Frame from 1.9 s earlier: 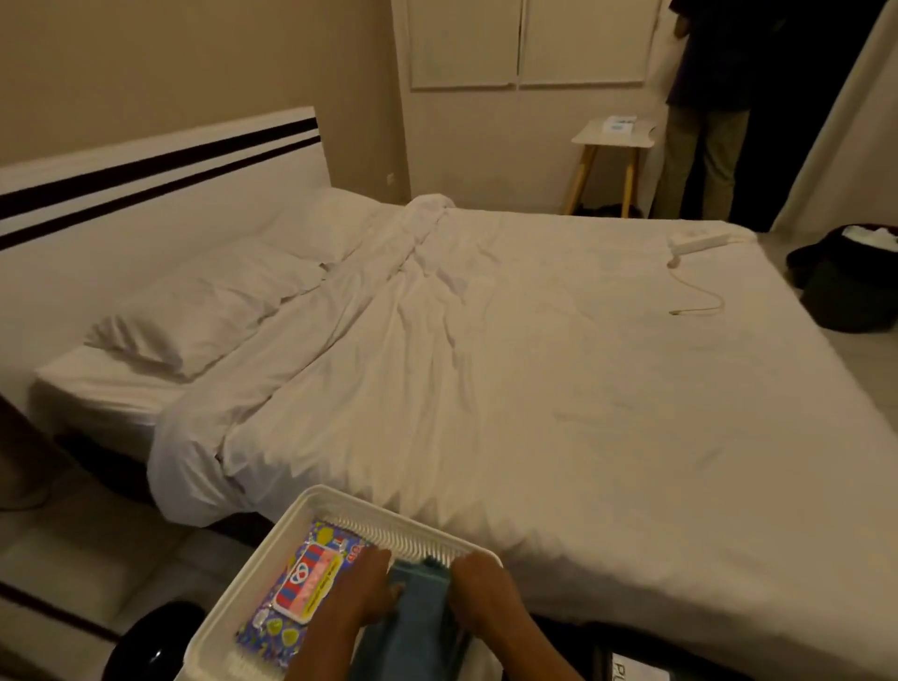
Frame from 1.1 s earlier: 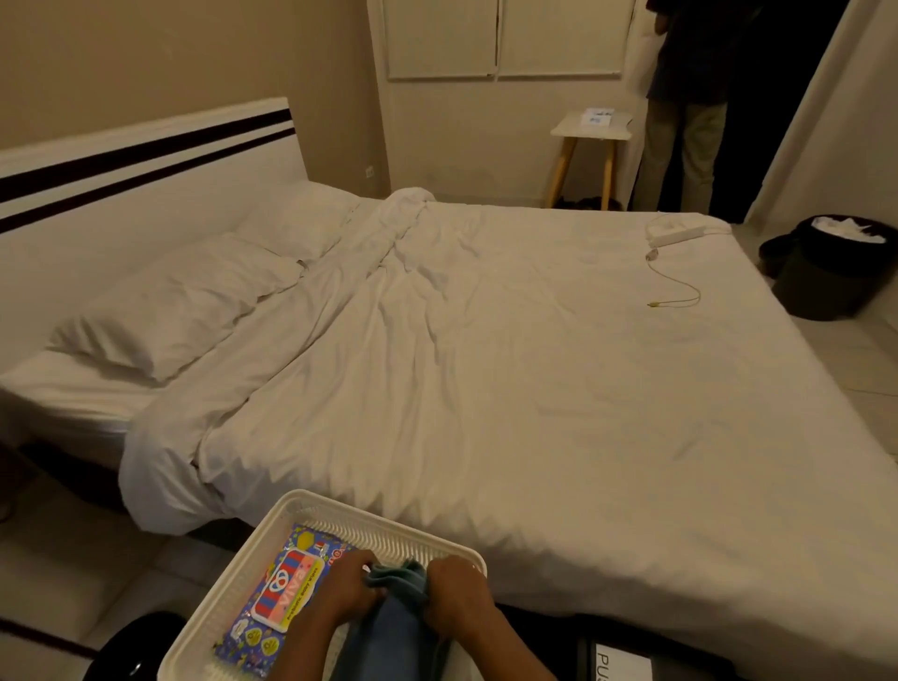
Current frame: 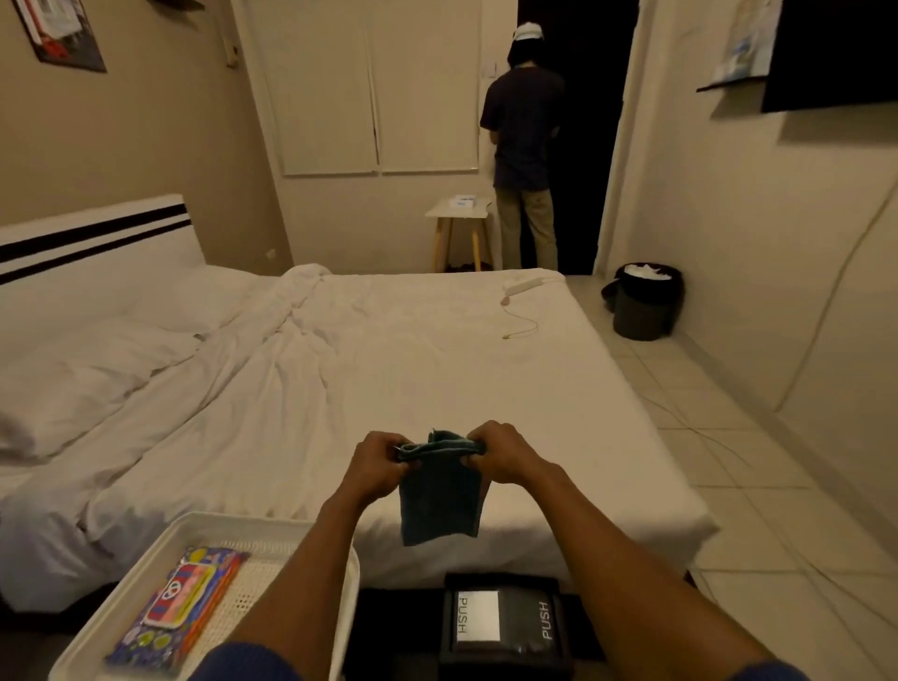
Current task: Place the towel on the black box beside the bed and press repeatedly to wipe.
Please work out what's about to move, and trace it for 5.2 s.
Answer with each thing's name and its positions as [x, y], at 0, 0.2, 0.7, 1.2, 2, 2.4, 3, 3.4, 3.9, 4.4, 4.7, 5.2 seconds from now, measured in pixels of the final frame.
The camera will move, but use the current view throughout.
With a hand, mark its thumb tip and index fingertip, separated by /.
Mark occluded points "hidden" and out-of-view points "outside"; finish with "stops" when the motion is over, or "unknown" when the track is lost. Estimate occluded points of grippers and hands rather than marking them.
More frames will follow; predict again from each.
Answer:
folded blue towel: [442, 489] [478, 532] [518, 591] [526, 631] [531, 631] [528, 623] [528, 628] [528, 628] [531, 630] [533, 630] [540, 625] [544, 626]
left hand: [417, 465]/[417, 458] [448, 502]/[453, 493] [487, 557]/[495, 554] [495, 602]/[498, 596] [502, 588]/[499, 582] [485, 610]/[473, 579] [484, 621]/[477, 583] stops
right hand: [464, 459]/[465, 459] [503, 496]/[501, 499] [542, 560]/[539, 554] [546, 604]/[545, 598] [544, 591]/[547, 590] [509, 625]/[520, 586] [508, 627]/[515, 587] [501, 619]/[507, 580] [508, 624]/[516, 584] [513, 625]/[518, 586] [522, 607]/[528, 572] [522, 616]/[533, 582]

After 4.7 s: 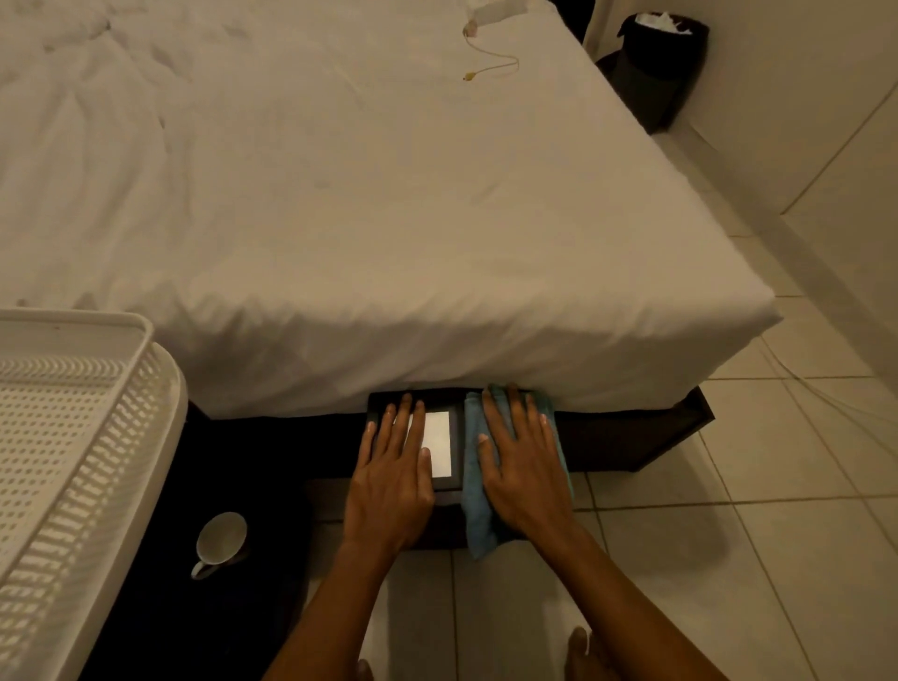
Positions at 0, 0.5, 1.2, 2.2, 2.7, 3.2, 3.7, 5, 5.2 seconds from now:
right hand: [486, 435]/[496, 389] [485, 448]/[503, 402] [466, 464]/[466, 414] [462, 469]/[463, 421] [470, 479]/[464, 429] [470, 469]/[475, 419] [461, 445]/[473, 399] [458, 462]/[469, 412] [460, 464]/[474, 413]

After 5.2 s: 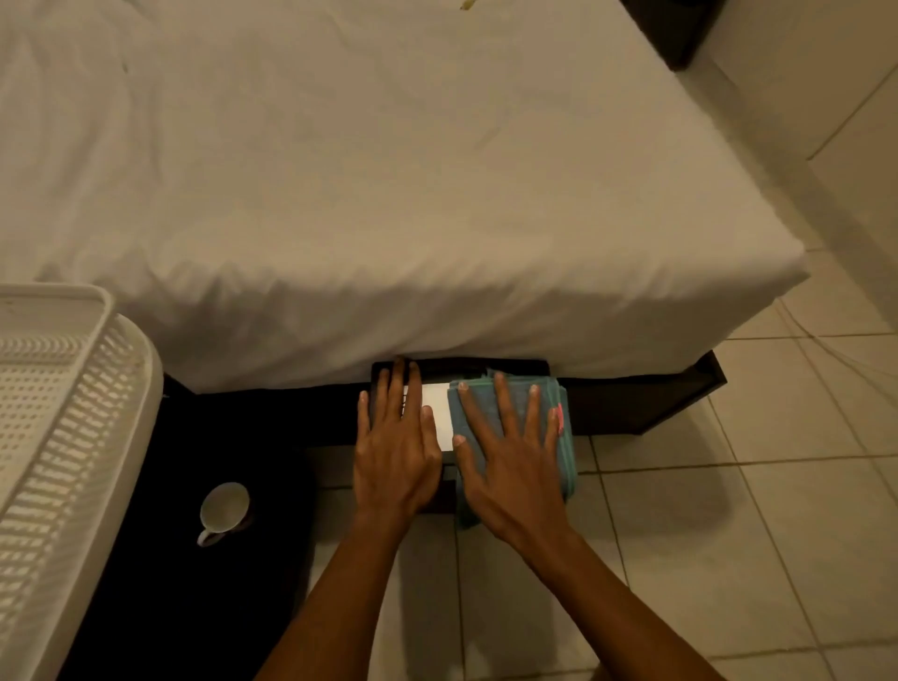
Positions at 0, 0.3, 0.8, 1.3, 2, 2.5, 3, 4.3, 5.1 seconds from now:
left hand: [424, 412]/[409, 367] [433, 411]/[413, 366] [441, 415]/[432, 364] stops
right hand: [459, 438]/[473, 384] [461, 427]/[477, 373] [465, 413]/[483, 362] [475, 434]/[492, 380] [480, 436]/[494, 383] [479, 442]/[490, 390] [472, 429]/[482, 376] [480, 415]/[491, 365] [480, 411]/[497, 363]

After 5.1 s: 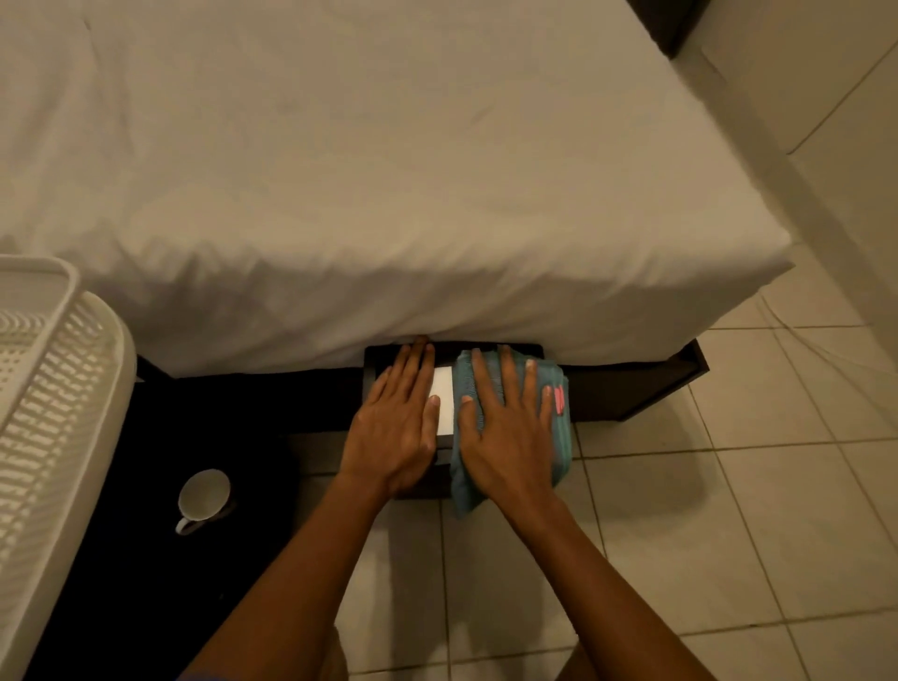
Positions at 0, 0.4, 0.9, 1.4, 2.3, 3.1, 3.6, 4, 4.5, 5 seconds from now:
folded blue towel: [511, 424] [510, 426] [523, 428] [520, 421] [518, 421] [524, 425] [528, 428] [532, 440] [540, 431] [535, 440]
right hand: [469, 396]/[487, 348] [473, 393]/[497, 348] [478, 412]/[492, 358] [477, 392]/[501, 343] [483, 381]/[518, 343] [479, 394]/[494, 346] [491, 401]/[510, 354] [501, 432]/[525, 380] [508, 401]/[535, 355] [507, 436]/[530, 388]

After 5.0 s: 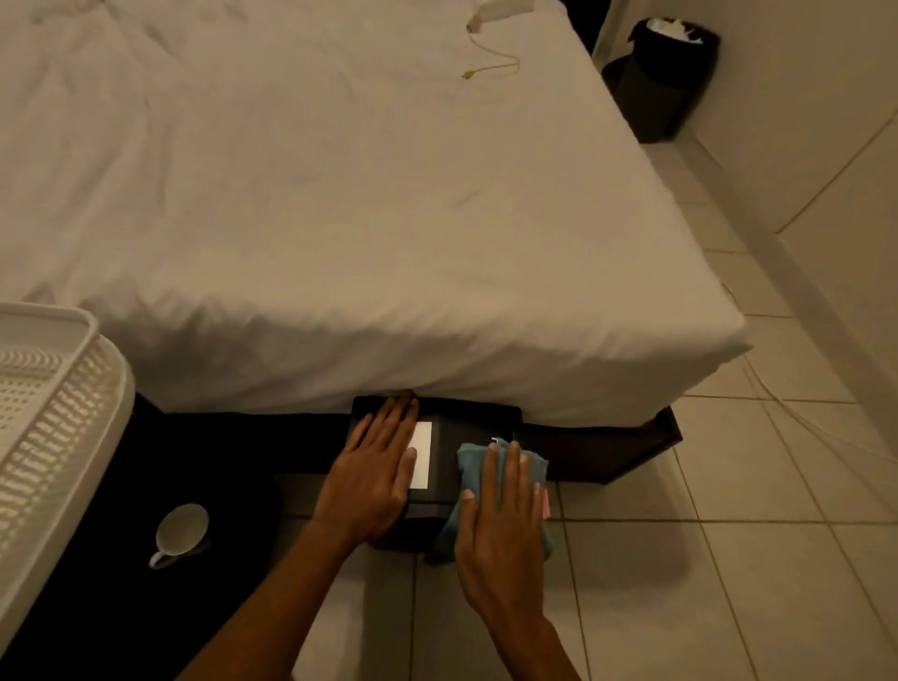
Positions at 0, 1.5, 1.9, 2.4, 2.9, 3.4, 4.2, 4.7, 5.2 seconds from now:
left hand: [411, 448]/[410, 401] [416, 448]/[415, 400] [415, 448]/[414, 401] [419, 448]/[418, 400] [420, 450]/[417, 402] [421, 450]/[421, 402] stops
right hand: [471, 493]/[498, 448] [475, 491]/[499, 445] [477, 461]/[497, 418] [458, 505]/[470, 452] [468, 455]/[487, 410] [458, 508]/[468, 453] [467, 457]/[490, 413] [472, 483]/[485, 433] [460, 461]/[469, 413]

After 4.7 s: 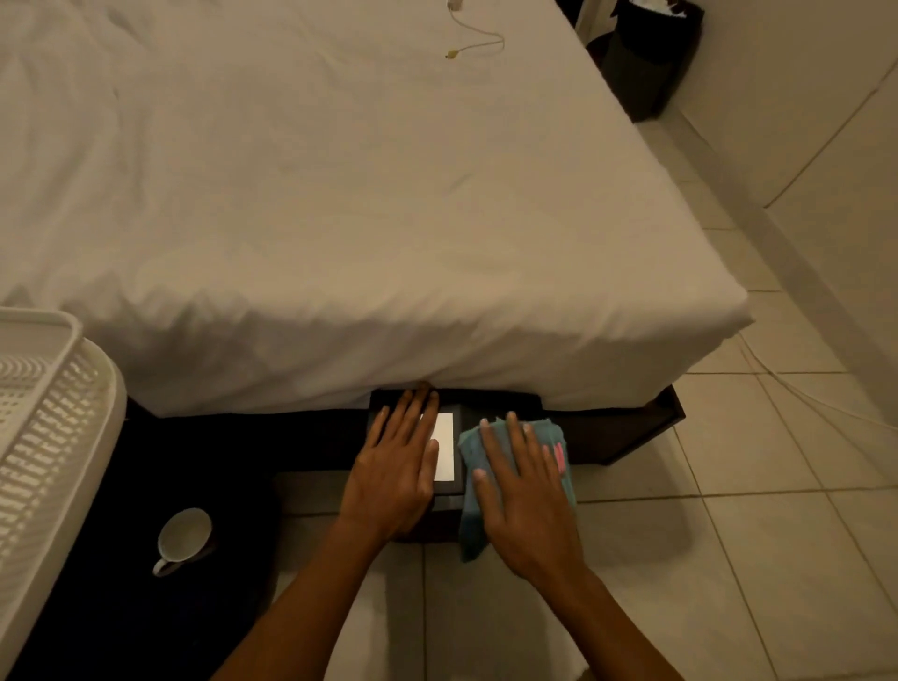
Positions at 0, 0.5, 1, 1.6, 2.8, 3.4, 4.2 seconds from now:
right hand: [481, 472]/[491, 420] [467, 449]/[474, 401] [460, 434]/[460, 388] [471, 435]/[480, 390] [484, 427]/[508, 383] [480, 460]/[512, 411] [481, 421]/[513, 383]

